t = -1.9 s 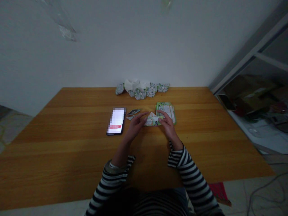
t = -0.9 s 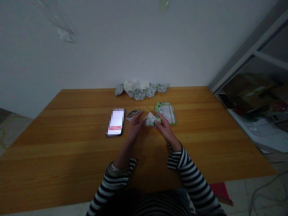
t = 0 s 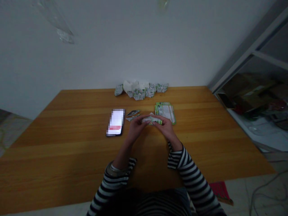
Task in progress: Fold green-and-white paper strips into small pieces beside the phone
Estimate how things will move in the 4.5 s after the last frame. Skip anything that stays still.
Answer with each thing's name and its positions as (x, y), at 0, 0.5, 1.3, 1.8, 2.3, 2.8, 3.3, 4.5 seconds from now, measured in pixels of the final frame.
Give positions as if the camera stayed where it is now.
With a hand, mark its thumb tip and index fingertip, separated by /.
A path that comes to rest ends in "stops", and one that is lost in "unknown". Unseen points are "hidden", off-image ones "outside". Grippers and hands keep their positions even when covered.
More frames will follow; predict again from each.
green-and-white folded paper: (152, 119) (152, 118) (153, 123) (156, 127) (146, 122) (150, 124) stops
left hand: (150, 122)/(151, 117) (148, 121)/(149, 115) (153, 124)/(155, 127) (156, 127)/(160, 129) (148, 124)/(151, 120) (151, 122)/(153, 116) (152, 122)/(149, 121) (150, 120)/(148, 125)
right hand: (152, 123)/(151, 116) (155, 122)/(154, 116) (157, 119)/(153, 122) (158, 118)/(154, 120) (148, 125)/(148, 115) (154, 122)/(151, 119) (155, 122)/(153, 120) (154, 123)/(152, 123)

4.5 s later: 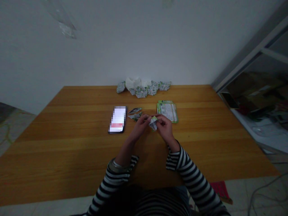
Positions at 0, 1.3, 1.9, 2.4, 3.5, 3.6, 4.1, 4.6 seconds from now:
green-and-white folded paper: (153, 122) (155, 118) (149, 118) (155, 120) (156, 122) (157, 122) (158, 122) (155, 120)
left hand: (152, 118)/(150, 122) (153, 118)/(153, 123) (149, 116)/(147, 111) (153, 122)/(157, 115) (155, 124)/(158, 117) (156, 125)/(159, 116) (156, 125)/(161, 115) (155, 121)/(156, 117)
right hand: (156, 121)/(154, 121) (155, 118)/(154, 112) (159, 118)/(159, 108) (155, 119)/(154, 115) (156, 119)/(157, 118) (157, 119)/(158, 119) (160, 117)/(159, 118) (156, 119)/(155, 117)

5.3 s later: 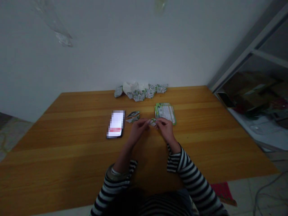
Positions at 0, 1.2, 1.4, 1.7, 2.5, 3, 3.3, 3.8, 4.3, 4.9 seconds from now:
green-and-white folded paper: (153, 122) (151, 122) (151, 123) (152, 125) (153, 123) (154, 125) (150, 126) (149, 125) (147, 127) (152, 122)
left hand: (151, 121)/(152, 124) (151, 125)/(150, 121) (149, 125)/(149, 121) (149, 127)/(149, 124) (151, 122)/(150, 122) (153, 124)/(153, 121) (148, 122)/(147, 124) (149, 120)/(151, 122) (148, 122)/(148, 121) (150, 122)/(152, 124)
right hand: (155, 122)/(154, 122) (154, 123)/(154, 121) (154, 125)/(153, 122) (151, 129)/(148, 124) (156, 120)/(156, 118) (155, 122)/(158, 118) (148, 126)/(150, 121) (149, 129)/(144, 123) (151, 126)/(148, 125) (154, 121)/(155, 124)

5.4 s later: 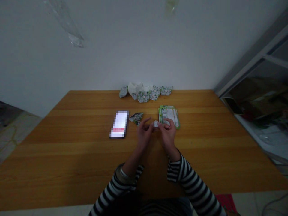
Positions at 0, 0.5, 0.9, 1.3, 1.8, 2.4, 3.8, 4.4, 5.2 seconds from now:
left hand: (155, 124)/(151, 118) (159, 128)/(163, 126) (159, 129)/(162, 126) (155, 128)/(159, 124) (154, 123)/(155, 119) (156, 124)/(155, 120) (155, 125)/(156, 120) (154, 124)/(155, 121) (156, 127)/(156, 124)
right hand: (159, 123)/(164, 120) (159, 123)/(156, 120) (158, 124)/(155, 117) (159, 127)/(153, 120) (156, 129)/(153, 118) (157, 127)/(157, 114) (158, 122)/(157, 130) (154, 126)/(153, 128) (155, 125)/(152, 127)

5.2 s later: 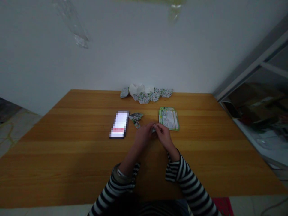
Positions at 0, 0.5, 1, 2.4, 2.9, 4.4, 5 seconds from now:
left hand: (156, 128)/(156, 125) (153, 124)/(153, 129) (146, 121)/(149, 122) (154, 127)/(151, 124) (155, 129)/(153, 126) (151, 130)/(150, 127) (153, 126)/(150, 124)
right hand: (155, 126)/(152, 128) (156, 126)/(155, 128) (154, 128)/(156, 126) (159, 128)/(158, 127) (162, 127)/(160, 130) (153, 131)/(150, 126) (156, 126)/(156, 119)

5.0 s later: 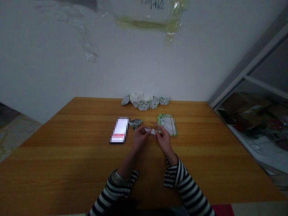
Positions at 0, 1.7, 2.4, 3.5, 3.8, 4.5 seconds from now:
green-and-white folded paper: (153, 131) hidden hidden (136, 128) stops
green-and-white printed paper sheet: (167, 124) (166, 126) (144, 135) (154, 134) stops
right hand: (155, 131)/(155, 125) (165, 129)/(162, 124) (154, 138)/(151, 136) (162, 131)/(163, 137) (162, 131)/(163, 138) (160, 131)/(162, 123)

